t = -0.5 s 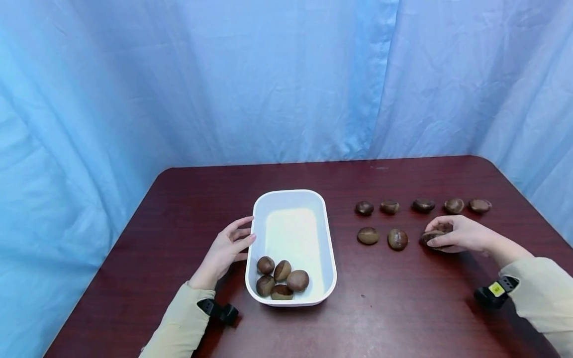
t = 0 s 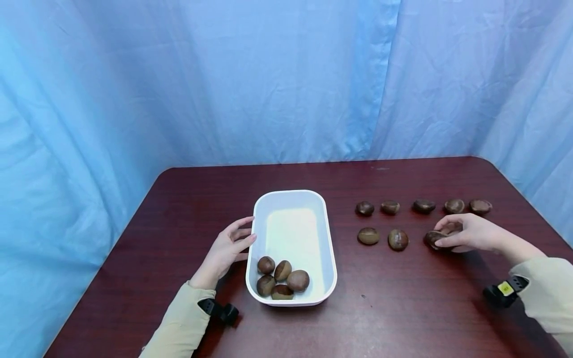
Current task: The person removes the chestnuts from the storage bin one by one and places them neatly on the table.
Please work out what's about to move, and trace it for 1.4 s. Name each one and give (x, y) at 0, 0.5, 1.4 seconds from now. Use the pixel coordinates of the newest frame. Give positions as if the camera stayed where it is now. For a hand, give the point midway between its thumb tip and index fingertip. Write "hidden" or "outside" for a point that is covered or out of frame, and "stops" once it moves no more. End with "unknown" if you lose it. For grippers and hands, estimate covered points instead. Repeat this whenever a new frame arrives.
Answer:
right hand: (436, 237) (443, 230) (392, 233)

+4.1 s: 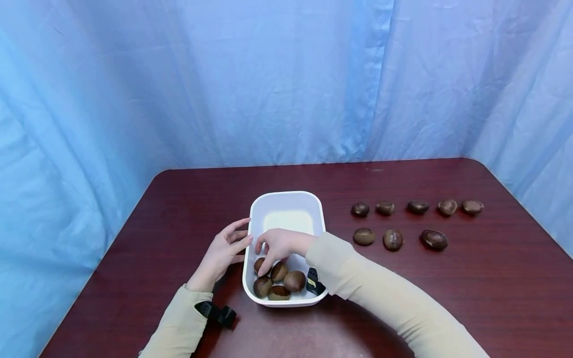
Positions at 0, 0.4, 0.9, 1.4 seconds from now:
small brown chestnut: (261, 266) (262, 258) (267, 249) (264, 234)
right hand: (264, 264) (267, 262) (271, 254) (266, 241)

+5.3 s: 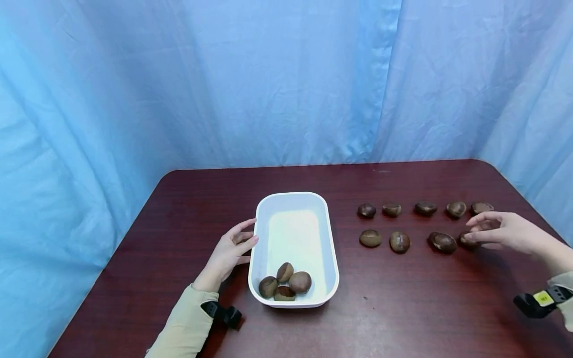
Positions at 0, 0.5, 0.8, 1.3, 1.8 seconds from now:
right hand: (466, 230) (425, 238) (395, 240) (347, 238) (302, 231)

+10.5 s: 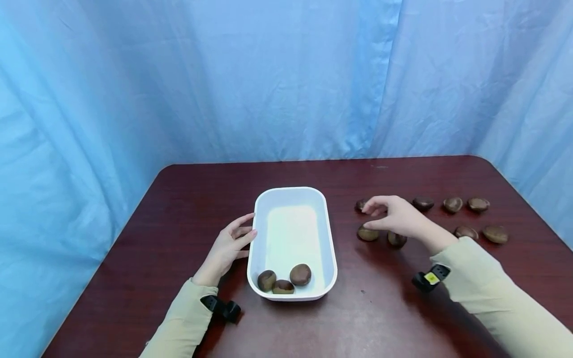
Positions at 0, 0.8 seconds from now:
right hand: (367, 219) (284, 220)

